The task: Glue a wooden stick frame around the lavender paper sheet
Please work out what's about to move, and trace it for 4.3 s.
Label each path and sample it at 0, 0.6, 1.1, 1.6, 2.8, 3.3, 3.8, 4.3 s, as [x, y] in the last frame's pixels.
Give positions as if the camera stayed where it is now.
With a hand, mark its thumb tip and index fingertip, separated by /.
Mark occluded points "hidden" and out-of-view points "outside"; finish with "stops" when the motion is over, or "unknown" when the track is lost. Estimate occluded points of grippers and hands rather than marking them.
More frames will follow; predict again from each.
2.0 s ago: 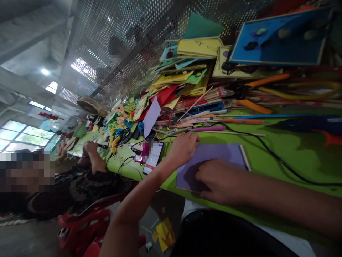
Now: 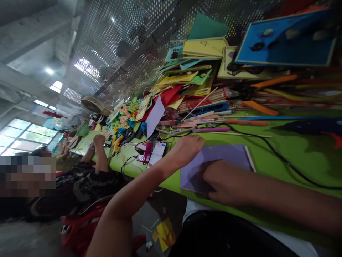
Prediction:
lavender paper sheet edged with wooden sticks: [215, 168] [215, 168] [215, 168] [215, 168] [206, 172] [204, 184] [213, 160] hidden
left hand: [195, 145]/[198, 146] [177, 158]/[179, 160] [156, 202]/[155, 206] [183, 205]/[180, 198] [188, 179]/[187, 163] [184, 167]/[199, 156] [187, 155]/[194, 143] unknown

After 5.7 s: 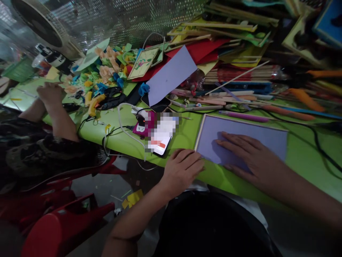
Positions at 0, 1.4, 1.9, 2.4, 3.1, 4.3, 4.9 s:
left hand: [202, 166]/[204, 163] [200, 166]/[202, 162] [201, 156]/[199, 153] [199, 155]/[198, 155] [201, 156]/[200, 159] [201, 157]/[199, 158] [197, 155]/[201, 156]
right hand: [225, 163]/[215, 142] [224, 165]/[214, 142] [216, 146]/[215, 141] [203, 139]/[205, 137] [202, 140]/[202, 137] stops

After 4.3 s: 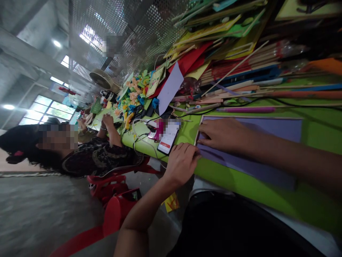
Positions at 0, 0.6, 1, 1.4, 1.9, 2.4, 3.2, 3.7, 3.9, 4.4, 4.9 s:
left hand: [198, 154]/[198, 155] [195, 152]/[198, 153] [195, 154]/[197, 153] [195, 153]/[198, 154] [195, 152]/[198, 153] [197, 152]/[198, 154] [198, 155]/[200, 155] [197, 157]/[198, 157] [195, 158]/[200, 155] [198, 162]/[199, 157] [199, 163]/[199, 157]

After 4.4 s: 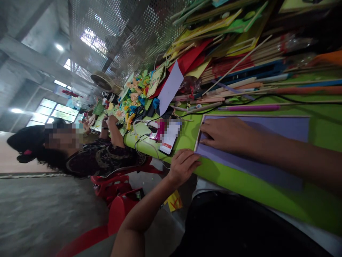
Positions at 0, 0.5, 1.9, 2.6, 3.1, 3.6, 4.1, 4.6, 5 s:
left hand: [200, 163]/[201, 157] [201, 164]/[201, 158] [197, 164]/[198, 156] [195, 162]/[197, 157] [193, 163]/[195, 162] [195, 164]/[197, 159] stops

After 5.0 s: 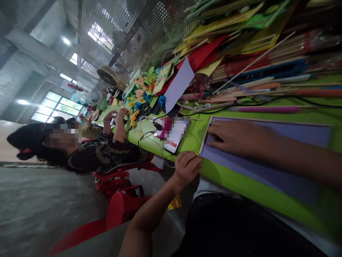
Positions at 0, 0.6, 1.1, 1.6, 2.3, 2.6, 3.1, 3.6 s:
left hand: [202, 166]/[203, 159] [202, 168]/[204, 161] [203, 167]/[205, 159] [202, 169]/[202, 160] [202, 169]/[204, 160] [202, 169]/[203, 164] [204, 179]/[206, 164] [200, 177]/[207, 164]
right hand: [210, 141]/[213, 139] [210, 141]/[214, 139] [210, 142]/[214, 140] [209, 142]/[215, 140] [209, 142]/[217, 140] [208, 143]/[218, 142] [208, 143]/[217, 143] [242, 164]/[227, 143]

